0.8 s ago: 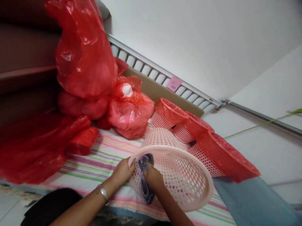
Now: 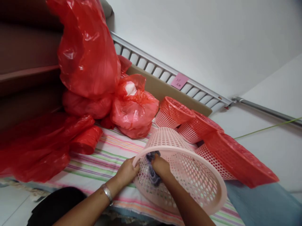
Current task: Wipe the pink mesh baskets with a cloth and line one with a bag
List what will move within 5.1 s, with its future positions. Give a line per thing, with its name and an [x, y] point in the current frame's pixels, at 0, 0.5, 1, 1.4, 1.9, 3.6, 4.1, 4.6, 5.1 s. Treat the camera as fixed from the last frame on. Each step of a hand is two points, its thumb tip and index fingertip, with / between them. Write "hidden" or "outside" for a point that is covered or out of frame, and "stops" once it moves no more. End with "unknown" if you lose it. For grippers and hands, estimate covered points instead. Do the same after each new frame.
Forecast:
pink mesh basket: [178, 171] [178, 171] [177, 173] [178, 173] [179, 172] hidden [182, 177] [178, 172] [177, 170]
purple patterned cloth: [153, 168] [156, 162] [150, 180] [151, 172] [157, 163] [156, 165] [149, 183] [149, 167] [153, 161]
right hand: [154, 160]/[155, 158] [156, 149]/[155, 148] [149, 174]/[151, 168] [153, 165]/[154, 163] [158, 149]/[157, 148] [158, 152]/[157, 151] [151, 175]/[151, 172] [150, 157]/[152, 156] [153, 149]/[154, 148]

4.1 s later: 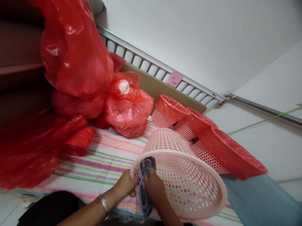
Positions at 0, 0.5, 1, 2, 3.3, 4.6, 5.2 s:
pink mesh basket: [176, 175] [173, 170] [172, 167] [173, 168] [174, 170] [171, 174] [170, 170]
purple patterned cloth: [145, 182] [145, 166] [149, 160] [151, 158] [149, 167] [138, 182] [150, 159]
left hand: [140, 177]/[141, 182] [132, 163]/[136, 162] [132, 162]/[137, 161] [133, 162]/[137, 159] [137, 169]/[141, 169] [132, 162]/[135, 162] [131, 164]/[134, 164]
right hand: [147, 174]/[147, 171] [146, 156]/[148, 154] [149, 147]/[150, 147] [151, 146]/[151, 146] [150, 156]/[151, 156] [140, 174]/[141, 170] [152, 147]/[151, 146]

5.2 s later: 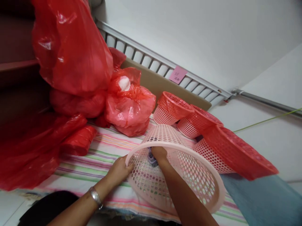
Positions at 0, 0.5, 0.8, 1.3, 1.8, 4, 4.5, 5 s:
purple patterned cloth: [152, 158] [145, 177] [143, 188] [153, 159] [152, 162] [154, 160] [154, 159] hidden
right hand: [154, 145]/[153, 144] [145, 171]/[147, 167] [144, 180]/[145, 176] [155, 147]/[153, 146] [152, 151]/[155, 150] [153, 147]/[156, 147] [153, 145]/[156, 147] unknown

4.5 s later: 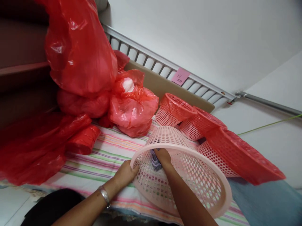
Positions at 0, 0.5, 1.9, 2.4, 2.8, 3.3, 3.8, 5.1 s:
purple patterned cloth: [155, 161] hidden [154, 160] [145, 186] [143, 193] [154, 162] stops
left hand: [140, 165]/[141, 170] [140, 165]/[141, 170] [140, 164]/[142, 167] [140, 165]/[141, 166] [140, 165]/[142, 165] [139, 165]/[142, 166] [140, 165]/[141, 168] [136, 162]/[141, 156]

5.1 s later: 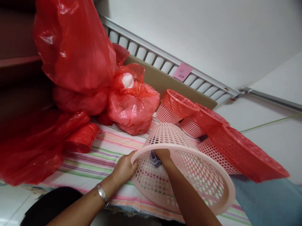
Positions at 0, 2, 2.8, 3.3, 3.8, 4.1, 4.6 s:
pink mesh basket: [180, 169] [179, 173] [184, 172] [182, 170] [177, 174] [174, 173] [168, 172]
purple patterned cloth: [155, 159] [148, 189] [152, 174] [154, 166] [142, 173] [141, 171] [141, 173]
left hand: [137, 160]/[142, 154] [141, 167]/[144, 165] [143, 166]/[146, 166] [143, 165]/[145, 166] [134, 162]/[138, 162] [133, 160]/[138, 160] [133, 171]/[131, 174]
right hand: [156, 145]/[155, 145] [150, 179]/[151, 170] unknown

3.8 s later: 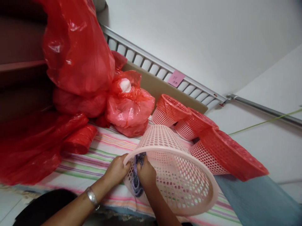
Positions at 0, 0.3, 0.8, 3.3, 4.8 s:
pink mesh basket: [170, 172] [167, 171] [162, 171] [157, 169] [157, 170]
purple patterned cloth: [137, 174] [137, 172] [136, 174] hidden [141, 211]
left hand: [130, 162]/[134, 163] [129, 161]/[133, 160] [129, 171]/[127, 175] [134, 182]/[131, 186] [134, 183]/[128, 191]

